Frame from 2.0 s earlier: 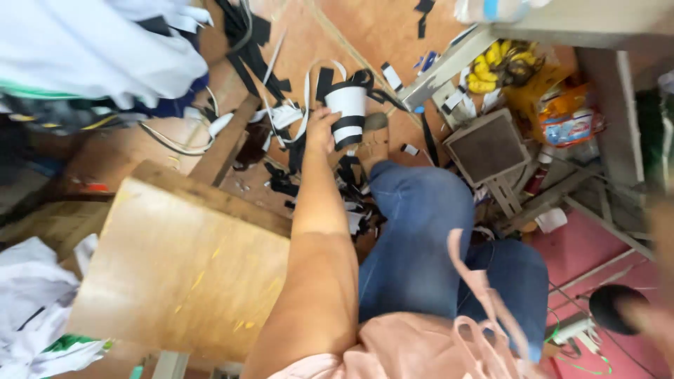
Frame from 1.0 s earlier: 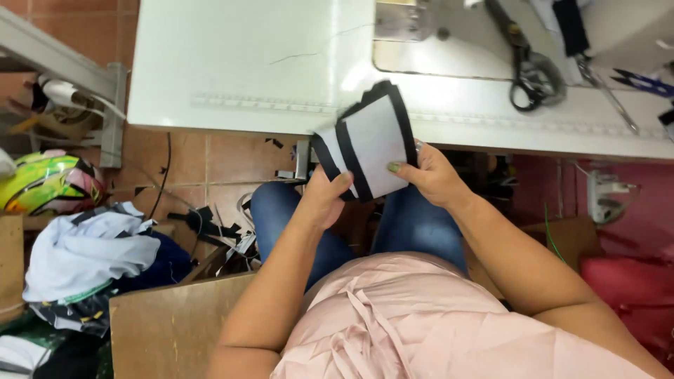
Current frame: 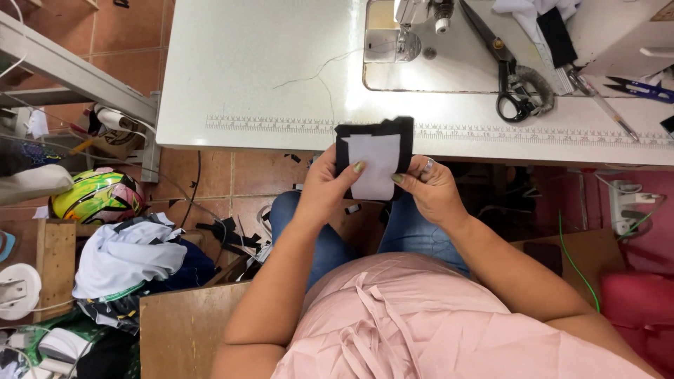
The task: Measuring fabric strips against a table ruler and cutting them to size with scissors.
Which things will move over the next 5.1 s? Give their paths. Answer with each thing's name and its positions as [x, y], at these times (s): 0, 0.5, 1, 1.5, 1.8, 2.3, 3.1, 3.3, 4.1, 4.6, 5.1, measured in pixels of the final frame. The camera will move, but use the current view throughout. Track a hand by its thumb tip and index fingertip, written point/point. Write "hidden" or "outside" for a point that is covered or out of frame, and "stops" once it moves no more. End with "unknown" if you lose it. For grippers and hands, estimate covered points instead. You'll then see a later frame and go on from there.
stack of black-edged white fabric strips: [374, 160] [370, 146] [301, 125] [301, 172] [315, 183] [324, 172] [329, 173] [340, 182] [342, 192] [332, 150] [307, 133]
large black tailor's scissors: [508, 65] [508, 65] [513, 63] [510, 165] [435, 228] [412, 209] [414, 221] [409, 210] [403, 209] [515, 90] [504, 82]
left hand: [368, 159]/[368, 145] [360, 143]/[361, 135] [283, 115]/[293, 101] [282, 168]/[294, 155] [304, 177]/[317, 165] [314, 166]/[328, 159] [320, 166]/[326, 166] [332, 174]/[332, 176] [337, 182]/[345, 184] [315, 140]/[321, 132] [254, 119]/[249, 113]
right hand: [392, 174]/[396, 170] [401, 132]/[399, 132] [533, 111]/[534, 83] [540, 217]/[546, 184] [474, 286]/[441, 222] [446, 267]/[417, 201] [429, 280]/[416, 218] [417, 272]/[410, 200] [406, 261]/[403, 204] [512, 135]/[526, 98] [369, 167]/[357, 159]

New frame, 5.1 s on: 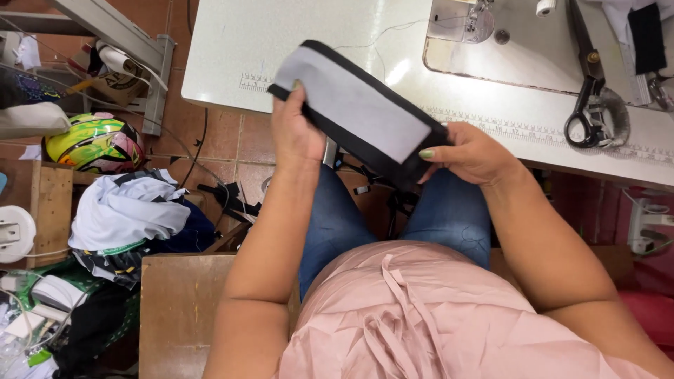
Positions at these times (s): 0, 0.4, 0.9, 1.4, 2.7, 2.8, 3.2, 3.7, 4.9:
stack of black-edged white fabric strips: [358, 108] [362, 98] [397, 104] [405, 102] [394, 95] stops
large black tailor's scissors: [592, 82] [592, 82] [592, 82] [592, 82] [594, 80] [597, 80] [610, 93] [520, 220] [467, 172]
left hand: [300, 84]/[292, 76] [296, 89]/[288, 80] [329, 109]/[321, 101] [399, 80]/[388, 42] [419, 93]/[426, 96] [431, 119]/[439, 86] [438, 115]/[440, 81] [431, 117]/[437, 82] [438, 117]/[438, 80]
right hand: [424, 156]/[411, 145] [428, 114]/[422, 113] [465, 105]/[485, 92] [447, 101]/[447, 85] [591, 129]/[601, 116] [599, 143]/[603, 116] [607, 150]/[610, 127] [557, 271]/[517, 237] [461, 207]/[463, 196]

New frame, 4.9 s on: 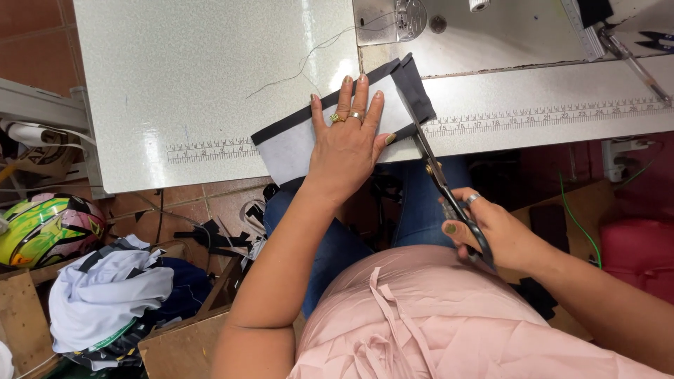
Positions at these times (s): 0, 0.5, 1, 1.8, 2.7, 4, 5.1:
stack of black-edged white fabric strips: [339, 124] [340, 130] [343, 125] [187, 27] stops
single black-edged white fabric strip: hidden hidden hidden hidden outside [377, 118] [373, 116]
large black tailor's scissors: [438, 181] [430, 165] [432, 153] [544, 30] stops
clear ballpoint pen: [637, 68] [637, 68] [637, 68] [637, 68] [637, 68] [428, 157] [424, 131]
left hand: [392, 135]/[380, 94] [395, 141]/[387, 98] [399, 145]/[391, 102] [436, 161]/[448, 141] [172, 8]/outside [330, 144]/[332, 137] [358, 135]/[377, 119]
right hand: [442, 225]/[441, 205] [430, 202]/[430, 191] [428, 182]/[426, 179] [548, 83]/[554, 46] [635, 69]/[654, 47] [422, 131]/[420, 127] [420, 114]/[427, 112]

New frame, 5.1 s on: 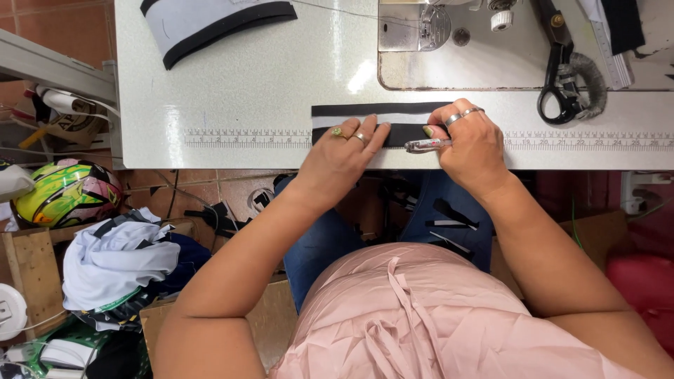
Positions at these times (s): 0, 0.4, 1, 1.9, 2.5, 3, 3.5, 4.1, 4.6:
single black-edged white fabric strip: [381, 124] [382, 124] [387, 122] [397, 124] [394, 125] [403, 121] [402, 120] [402, 121] [394, 122]
clear ballpoint pen: [430, 145] [429, 148] [622, 67] [637, 87] stops
left hand: [364, 142]/[384, 128] [391, 166]/[406, 133] [398, 167]/[408, 133] [377, 188]/[370, 142] [372, 160]/[367, 140] [371, 120]/[362, 119] [373, 125]/[357, 115] [377, 126]/[358, 118] [382, 129]/[391, 122]
right hand: [428, 127]/[435, 126] [430, 128]/[435, 129] [643, 87]/[636, 71] [391, 172]/[383, 137] [438, 145]/[437, 129] [441, 136]/[444, 127] [439, 124]/[446, 131] [437, 126]/[446, 128] [438, 126]/[427, 119]

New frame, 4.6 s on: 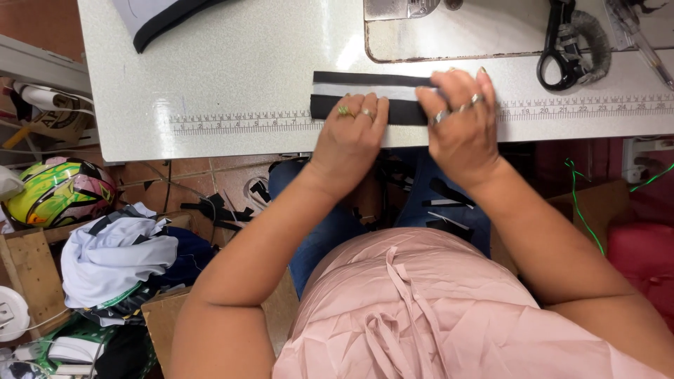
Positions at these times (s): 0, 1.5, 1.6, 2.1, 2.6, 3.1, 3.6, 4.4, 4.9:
single black-edged white fabric strip: [385, 98] [405, 94] [404, 82] [388, 122] stops
left hand: [373, 106]/[382, 98] [367, 91]/[381, 83] [355, 77]/[371, 79] [360, 140]/[360, 132] [344, 118]/[339, 120] [345, 114]/[340, 112] [346, 115]/[337, 109] [386, 154]/[380, 112] [366, 157]/[355, 114]
right hand: [432, 100]/[421, 93] [429, 99]/[411, 54] [434, 86]/[424, 81] [434, 134]/[431, 132] [443, 118]/[439, 111] [443, 112]/[444, 106] [442, 116]/[445, 100] [389, 153]/[377, 121] [426, 158]/[428, 118]

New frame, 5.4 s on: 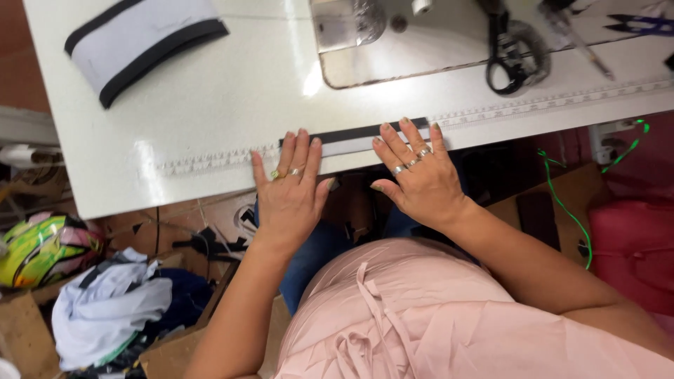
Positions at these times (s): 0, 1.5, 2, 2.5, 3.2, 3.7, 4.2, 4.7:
single black-edged white fabric strip: [353, 140] [338, 91] [292, 101] [310, 109] [283, 112] [271, 97] stops
clear ballpoint pen: [579, 44] hidden hidden [569, 164] [639, 162] outside [631, 88] [524, 59]
clear plastic ruler: [550, 29] hidden hidden [466, 110] [540, 82] [591, 63] [552, 31] [549, 37]
white fabric scrap: outside outside outside outside outside outside [412, 20] [441, 175]
left hand: [331, 178]/[318, 140] [321, 127]/[312, 123] [288, 134]/[285, 110] [320, 135]/[313, 119] [296, 144]/[282, 110] [398, 104]/[412, 86] [484, 16]/[481, 2] [451, 163]/[446, 145]

